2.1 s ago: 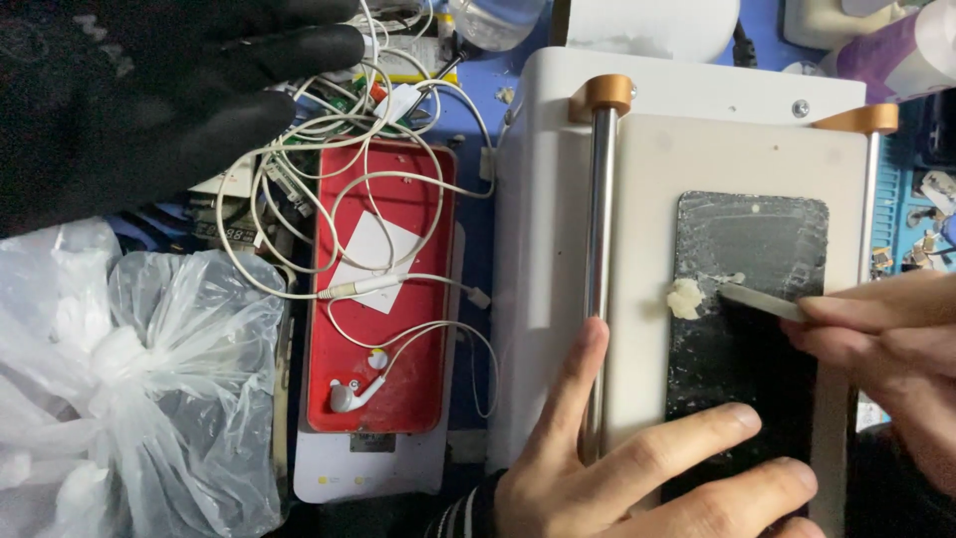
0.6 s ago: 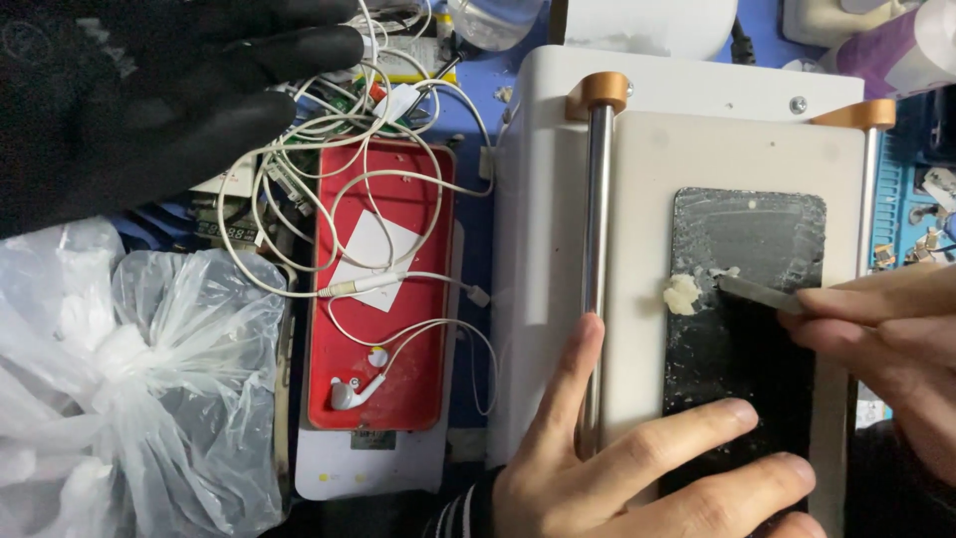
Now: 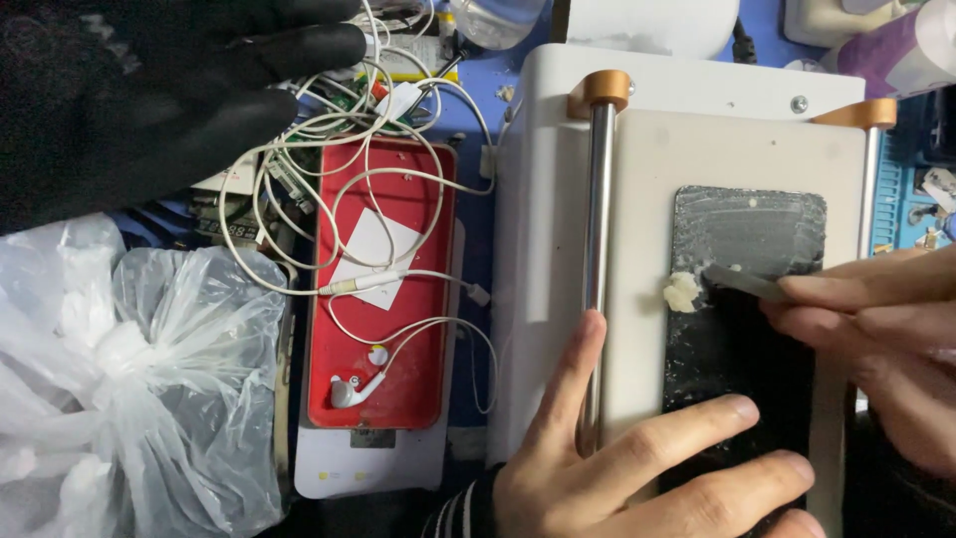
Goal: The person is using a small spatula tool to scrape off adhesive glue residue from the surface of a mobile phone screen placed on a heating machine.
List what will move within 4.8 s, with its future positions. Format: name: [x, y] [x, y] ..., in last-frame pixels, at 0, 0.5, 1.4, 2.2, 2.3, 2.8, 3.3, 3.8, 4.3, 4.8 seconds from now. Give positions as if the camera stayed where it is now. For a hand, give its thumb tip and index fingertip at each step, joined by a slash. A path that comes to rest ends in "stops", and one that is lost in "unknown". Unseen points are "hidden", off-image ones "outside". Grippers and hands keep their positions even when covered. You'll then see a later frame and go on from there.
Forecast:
small metal spatula: [745, 282] [739, 284] [790, 303] [773, 298] [774, 296] [783, 295] [777, 296] [766, 295] [751, 298] [748, 296]
left hand: [812, 495]/[801, 456] [808, 492]/[802, 456] [770, 489]/[808, 464] [761, 474]/[797, 449] [762, 473]/[800, 452] [767, 480]/[796, 456] [780, 488]/[799, 462] [790, 486]/[798, 459] stops
right hand: [816, 343]/[823, 320] [809, 348]/[817, 301] [849, 334]/[829, 324] [848, 312]/[838, 295] [858, 314]/[853, 294] [859, 318]/[842, 294] [850, 321]/[840, 293] [845, 322]/[861, 293] [841, 330]/[855, 307] [835, 338]/[856, 310]

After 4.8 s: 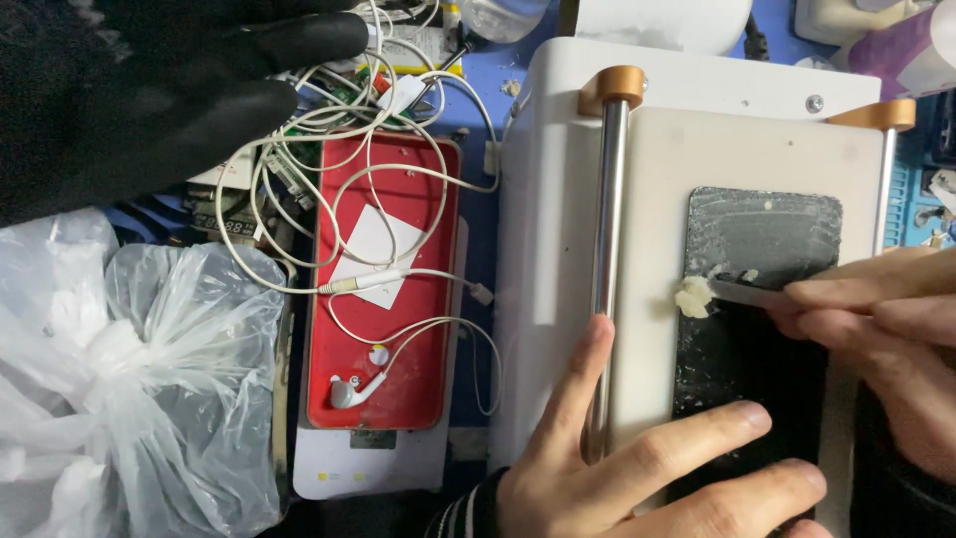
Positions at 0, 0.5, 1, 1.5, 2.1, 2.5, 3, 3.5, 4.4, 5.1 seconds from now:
small metal spatula: [754, 296] [760, 299] [755, 306] [761, 304] [746, 311] [776, 313] [762, 316] [752, 320] [757, 327] [762, 332]
right hand: [841, 341]/[864, 313] [849, 327]/[851, 308] [839, 329]/[840, 316] [844, 333]/[859, 311] [838, 350]/[875, 321] [847, 344]/[846, 331] [837, 357]/[871, 323] [820, 366]/[854, 332] [799, 394]/[822, 357] [821, 379]/[847, 345]

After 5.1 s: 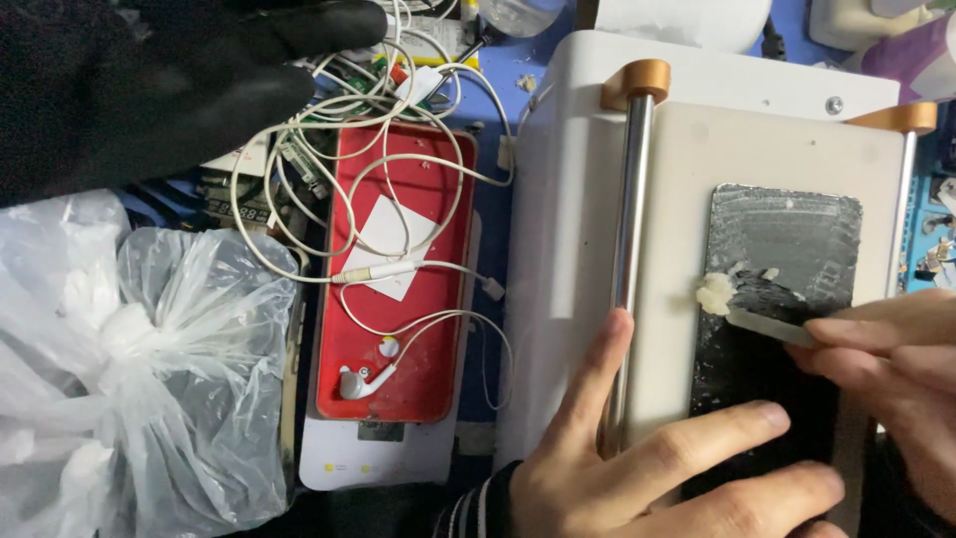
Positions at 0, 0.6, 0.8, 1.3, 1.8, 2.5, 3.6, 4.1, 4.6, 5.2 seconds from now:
small metal spatula: [771, 327] [773, 320] [779, 318] [765, 313] [761, 307] [763, 308] [760, 311] [758, 314] [760, 322] [777, 328]
right hand: [831, 375]/[858, 342] [821, 381]/[829, 347] [837, 362]/[855, 338] [832, 360]/[865, 334] [824, 352]/[866, 340] [826, 378]/[841, 332] [825, 354]/[893, 329] [816, 360]/[866, 338] [789, 380]/[812, 368] [825, 376]/[842, 349]

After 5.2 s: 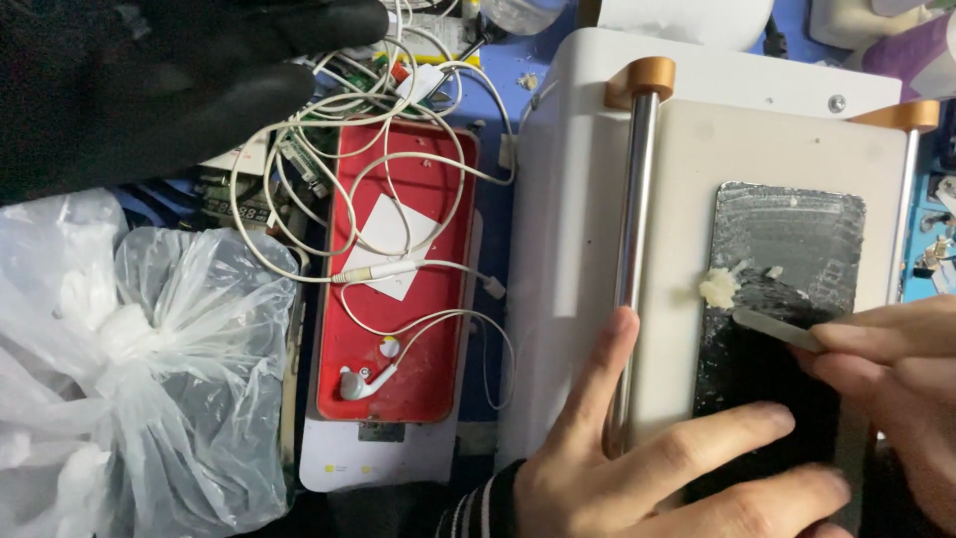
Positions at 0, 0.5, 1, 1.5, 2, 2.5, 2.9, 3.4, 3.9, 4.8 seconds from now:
small metal spatula: [777, 329] [783, 336] [812, 344] [788, 344] [779, 335] [781, 323] [779, 334] [762, 318] [779, 313] [878, 315]
left hand: [827, 490]/[836, 461] [808, 464]/[820, 437] [752, 414]/[787, 392] [773, 390]/[806, 383] [782, 385]/[815, 387] [795, 403]/[808, 393] [787, 410]/[809, 396] [788, 416]/[812, 410] [793, 418]/[814, 415] [807, 419]/[822, 430]
right hand: [824, 376]/[843, 350] [861, 393]/[865, 347] [854, 397]/[859, 354] [819, 391]/[838, 356] [847, 393]/[856, 358] [842, 386]/[854, 359] [819, 387]/[841, 360] [814, 371]/[837, 338] [813, 394]/[825, 359] [927, 321]/[913, 321]

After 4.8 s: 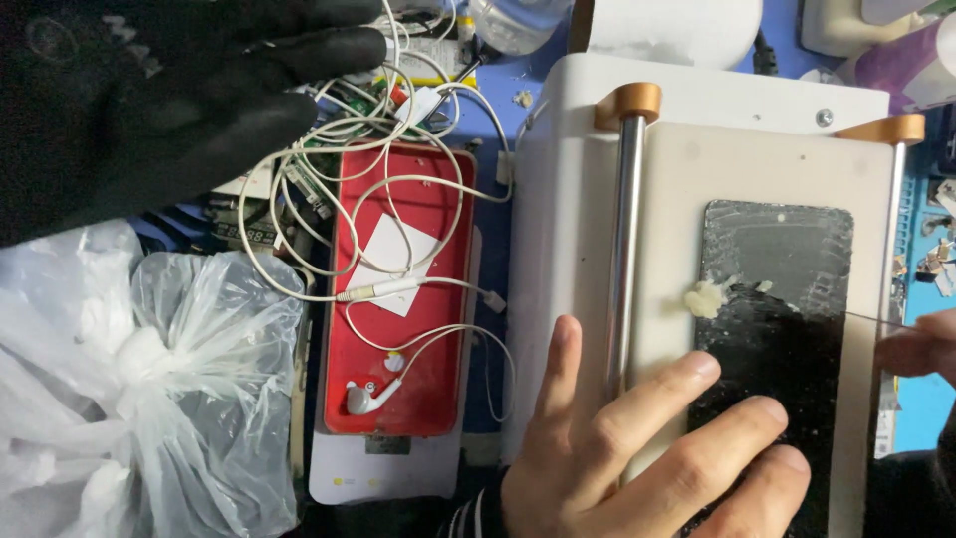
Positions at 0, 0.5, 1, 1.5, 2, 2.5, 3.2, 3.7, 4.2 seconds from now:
small metal spatula: [884, 321] [875, 333] [856, 359] [817, 325] [728, 309] [783, 310] [768, 326] [764, 326] [747, 329]
left hand: [788, 429]/[800, 440] [702, 424]/[705, 411] [645, 412]/[656, 388] [622, 406]/[635, 386] [704, 387]/[708, 385] [690, 378]/[698, 395] [684, 386]/[699, 397] [689, 390]/[704, 395] [688, 399]/[699, 407]

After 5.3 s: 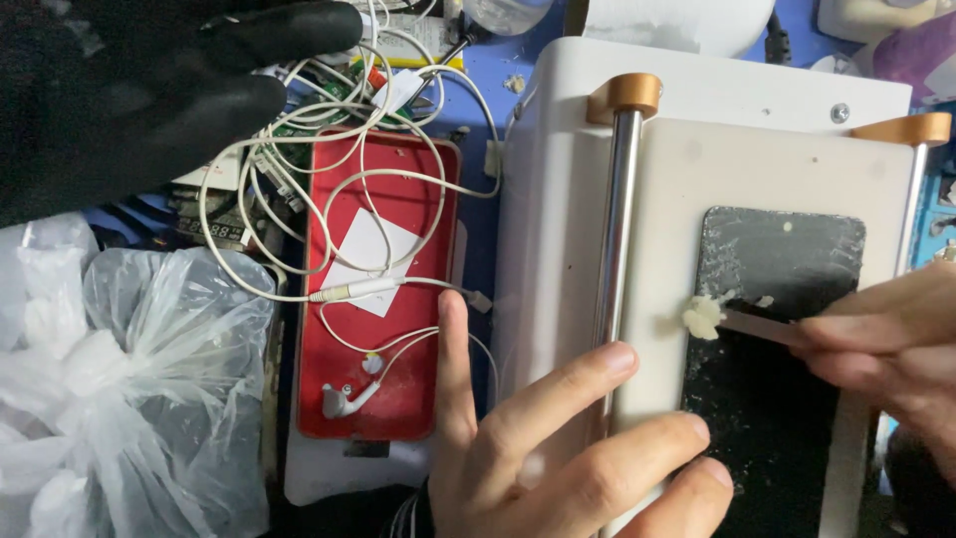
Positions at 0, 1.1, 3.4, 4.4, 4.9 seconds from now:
small metal spatula: [765, 329] [792, 333] [787, 344] [754, 332] [794, 335]
left hand: [707, 419]/[730, 433] [712, 427]/[721, 438] [717, 435]/[728, 446] [752, 467]/[744, 467] [760, 502]/[749, 477]
right hand: [844, 344]/[844, 334] [865, 348]/[832, 361] [862, 358]/[841, 356] [818, 389]/[811, 372] [889, 400]/[871, 368]

